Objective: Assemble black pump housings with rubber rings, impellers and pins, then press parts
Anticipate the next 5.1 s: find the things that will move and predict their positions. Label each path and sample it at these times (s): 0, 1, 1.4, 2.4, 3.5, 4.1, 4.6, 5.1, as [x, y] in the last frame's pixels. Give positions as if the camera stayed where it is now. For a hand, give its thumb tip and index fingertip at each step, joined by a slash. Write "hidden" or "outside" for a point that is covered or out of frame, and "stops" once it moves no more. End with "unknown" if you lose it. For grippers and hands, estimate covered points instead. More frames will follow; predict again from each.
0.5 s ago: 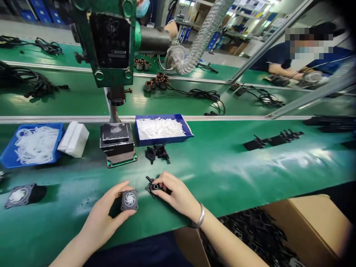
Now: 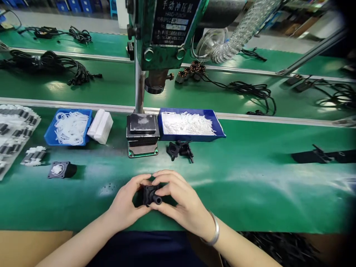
black pump housing with white impeller: [146, 196] [146, 199] [136, 120] [140, 115] [329, 154] outside hidden hidden
black pump cover with spout: [154, 197] [152, 197] [139, 110] [143, 105] [344, 148] outside hidden hidden
assembled black pump: [311, 156] [311, 156] [311, 156] [311, 156] hidden outside hidden hidden
left hand: [151, 200]/[150, 177] [151, 203]/[153, 183] [147, 121]/[138, 106] [151, 117]/[142, 101] [214, 191]/[216, 187] unknown
right hand: [154, 204]/[158, 198] [150, 213]/[153, 196] unknown

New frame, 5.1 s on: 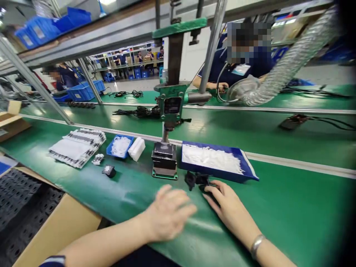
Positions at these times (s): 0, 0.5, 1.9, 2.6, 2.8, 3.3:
black pump housing with white impeller: [109, 171] [123, 177] [158, 207] [160, 198] [159, 145] [165, 139]
black pump cover with spout: [207, 188] [200, 203] [164, 206] [163, 195] [162, 139] [168, 135]
press lever with red knob: [212, 41] [212, 41] [212, 41] [212, 41] [212, 41] [330, 44]
left hand: [182, 216]/[192, 206] [125, 182]/[130, 167] [169, 220]/[168, 197] [163, 204]/[165, 189] [165, 148]/[162, 138] [170, 143]/[167, 135]
right hand: [208, 198]/[206, 192] [198, 207]/[196, 202] [162, 212]/[164, 206] [172, 196]/[173, 182] [208, 42]/outside [217, 79]/[246, 39]

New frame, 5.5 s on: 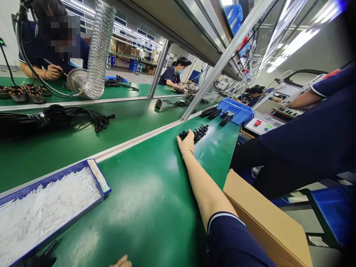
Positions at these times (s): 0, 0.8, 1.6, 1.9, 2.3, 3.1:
black pump housing with white impeller: [184, 137] [167, 173] [156, 200] [153, 201] [151, 200] [153, 196]
black pump cover with spout: [185, 133] [168, 168] [159, 192] [158, 193] [157, 193] [161, 192]
right hand: [179, 135]/[186, 130] [165, 177]/[164, 172] [151, 198]/[159, 183] [154, 200]/[161, 185] [155, 204]/[154, 192] [162, 195]/[162, 184]

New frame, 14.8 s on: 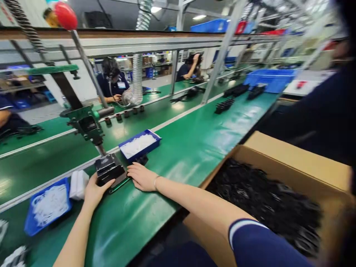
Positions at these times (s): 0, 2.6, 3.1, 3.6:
handful of black pump covers: hidden hidden [240, 229] [213, 166]
left hand: [111, 177]/[105, 172] [112, 164]/[106, 159] unknown

